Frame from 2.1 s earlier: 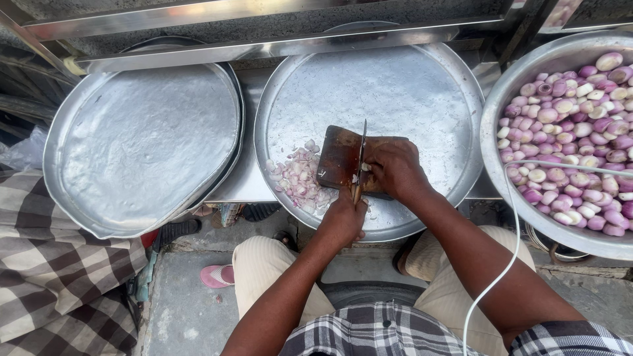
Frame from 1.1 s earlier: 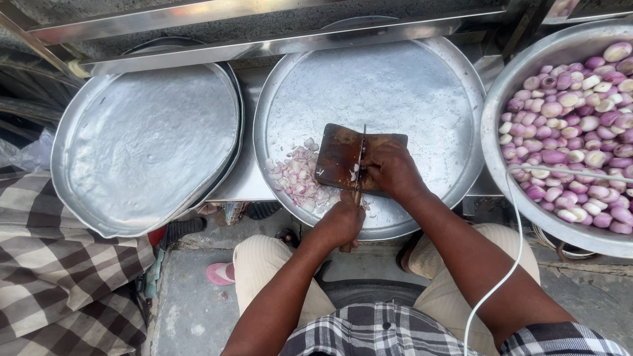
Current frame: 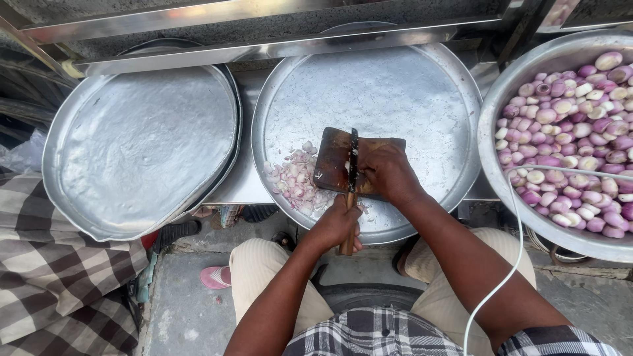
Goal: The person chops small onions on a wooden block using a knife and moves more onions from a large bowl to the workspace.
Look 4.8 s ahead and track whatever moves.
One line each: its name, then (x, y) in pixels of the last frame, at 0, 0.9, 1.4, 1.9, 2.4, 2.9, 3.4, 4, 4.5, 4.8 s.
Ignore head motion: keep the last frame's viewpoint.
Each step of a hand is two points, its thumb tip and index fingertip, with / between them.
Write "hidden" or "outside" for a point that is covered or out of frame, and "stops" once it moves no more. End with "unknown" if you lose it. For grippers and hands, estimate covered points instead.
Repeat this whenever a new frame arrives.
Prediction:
knife with wooden handle: (352, 186) (358, 190) (327, 192) (310, 158) (312, 163) (312, 166) (308, 169) (314, 167) (287, 143) (296, 148)
small handful of peeled onions: hidden hidden hidden hidden hidden (558, 152) (591, 122) (408, 178) (414, 176) (414, 176)
left hand: (359, 207)/(352, 204) (365, 213)/(351, 207) (335, 218)/(322, 220) (320, 191)/(302, 188) (321, 194)/(305, 189) (318, 198)/(302, 190) (313, 202)/(298, 192) (320, 199)/(304, 189) (291, 173)/(274, 165) (305, 159)/(284, 147)
right hand: (364, 171)/(364, 169) (380, 152)/(374, 140) (464, 194)/(467, 185) (571, 203)/(619, 177) (519, 172)/(551, 139) (530, 155)/(550, 142) (565, 120)/(569, 120) (409, 186)/(407, 166) (591, 200)/(617, 189) (571, 226)/(602, 222)

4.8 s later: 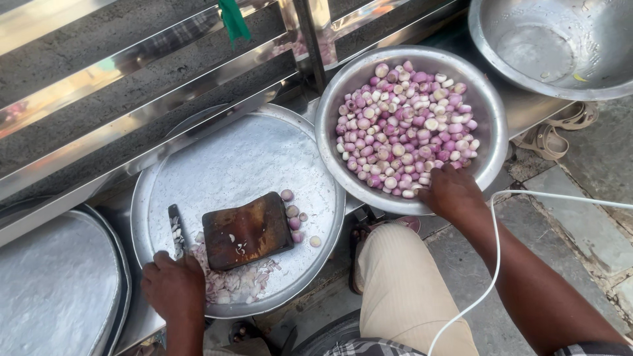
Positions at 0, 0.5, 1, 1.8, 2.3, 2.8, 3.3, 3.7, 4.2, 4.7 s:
double handful of peeled onions: hidden (393, 179) (394, 168) (394, 167) (396, 163) (399, 159) (396, 151) (393, 146) stops
left hand: (193, 251)/(168, 252) (382, 183)/(359, 152) (392, 164)/(364, 142) (380, 156)/(355, 144) (382, 154)/(360, 146) (391, 151)/(369, 145) (394, 145)/(371, 133) (398, 143)/(375, 131) (402, 138)/(381, 130) (402, 136)/(383, 126)
right hand: (419, 193)/(436, 179) (402, 189)/(431, 161) (405, 158)/(411, 158) (404, 158)/(418, 155) (404, 154)/(416, 148) (415, 150)/(415, 143) (408, 144)/(402, 139) (405, 144)/(404, 141) (411, 139)/(401, 140) (410, 138)/(401, 134)

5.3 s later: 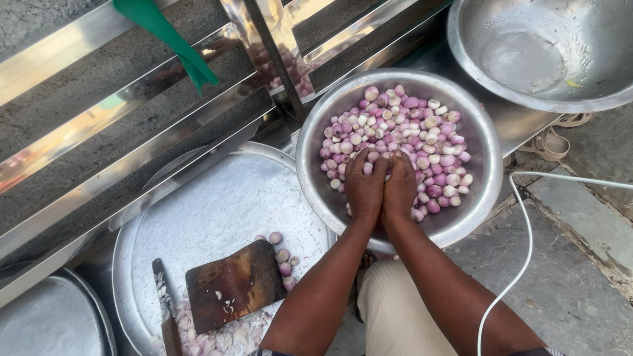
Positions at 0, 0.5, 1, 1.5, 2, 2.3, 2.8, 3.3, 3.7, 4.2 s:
knife with wooden handle: (166, 309) (166, 309) (166, 309) (166, 309) (180, 303) (186, 302) (205, 300) (183, 308) stops
double handful of peeled onions: (381, 167) (346, 171) (301, 216) (303, 228) stops
left hand: (386, 158)/(372, 150) (346, 164)/(334, 155) (300, 205)/(297, 205) (284, 206)/(286, 203) (210, 328)/(194, 328) (200, 328)/(186, 322) (229, 334)/(219, 335) (211, 339)/(197, 335) (217, 292)/(206, 281) (272, 198)/(270, 192)
right hand: (400, 157)/(395, 151) (362, 160)/(358, 152) (308, 202)/(305, 199) (320, 223)/(313, 208) (328, 238)/(322, 227) (312, 227)/(302, 218) (307, 227)/(311, 219) (331, 255)/(334, 255) (329, 250)/(334, 245) (331, 246)/(336, 245)

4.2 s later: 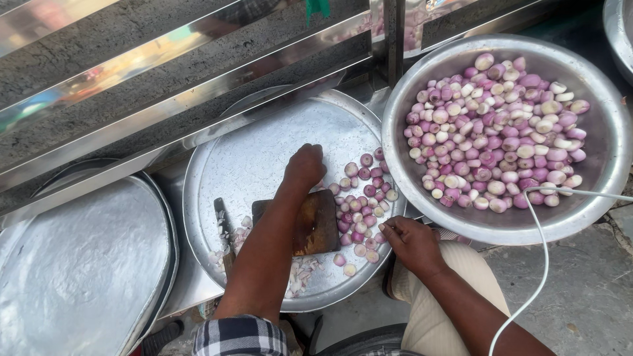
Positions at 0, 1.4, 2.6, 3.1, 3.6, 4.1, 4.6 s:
few larger purple onions: hidden (373, 233) (372, 238) (408, 243) (435, 265) outside outside
left hand: (326, 163)/(324, 156) (359, 169)/(353, 167) (356, 151)/(352, 149) (416, 270)/(427, 246) (451, 313)/(448, 274) (386, 300)/(384, 274) (364, 317)/(363, 298)
right hand: (382, 229)/(387, 228) (394, 209)/(367, 213) (383, 216)/(364, 224) (408, 225)/(386, 225) (435, 239)/(417, 242) outside outside

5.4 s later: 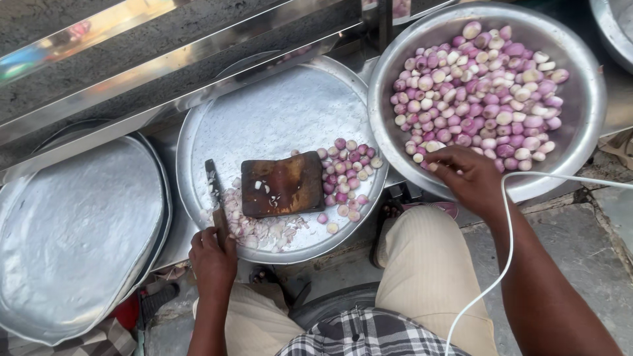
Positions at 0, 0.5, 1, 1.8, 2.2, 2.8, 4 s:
knife with wooden handle: (218, 208) (211, 204) (263, 209) (291, 212) (292, 207) (292, 205) (294, 202)
small pale peeled onion: hidden hidden (346, 184) (298, 185) (297, 184) (287, 182) (290, 180)
left hand: (231, 237)/(213, 227) (221, 219)/(210, 224) (274, 237)/(267, 238) (296, 227)/(303, 233) (298, 223)/(302, 226) (298, 222)/(303, 225) (303, 219)/(302, 222)
right hand: (432, 168)/(428, 159) (352, 196)/(350, 183) (348, 188)/(347, 177) (304, 193)/(300, 181) (302, 190)/(302, 179) (305, 185)/(305, 179) (296, 182)/(295, 176)

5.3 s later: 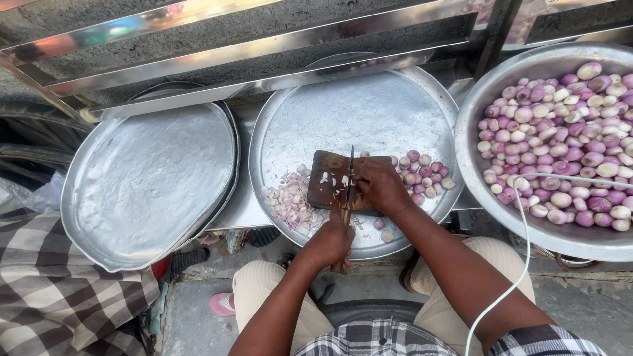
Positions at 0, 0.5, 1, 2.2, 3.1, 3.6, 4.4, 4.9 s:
knife with wooden handle: (348, 198) (349, 196) (349, 199) (347, 194) (341, 200) (303, 197) (343, 203) (346, 189)
small pale peeled onion: (353, 180) (354, 178) (353, 180) (340, 174) (330, 172) hidden hidden hidden
small peeled purple onion: hidden hidden hidden hidden hidden (403, 155) (364, 174) (353, 176)
left hand: (354, 227)/(345, 223) (355, 225)/(345, 219) (355, 227)/(347, 223) (349, 223)/(338, 217) (350, 224)/(343, 223) (321, 227)/(312, 228) (352, 228)/(344, 229) (353, 217)/(341, 214)
right hand: (356, 181)/(356, 178) (357, 182)/(356, 178) (357, 182)/(354, 178) (357, 180)/(355, 176) (388, 156)/(386, 148) (404, 152)/(404, 150) (363, 175)/(366, 171) (354, 175)/(352, 170)

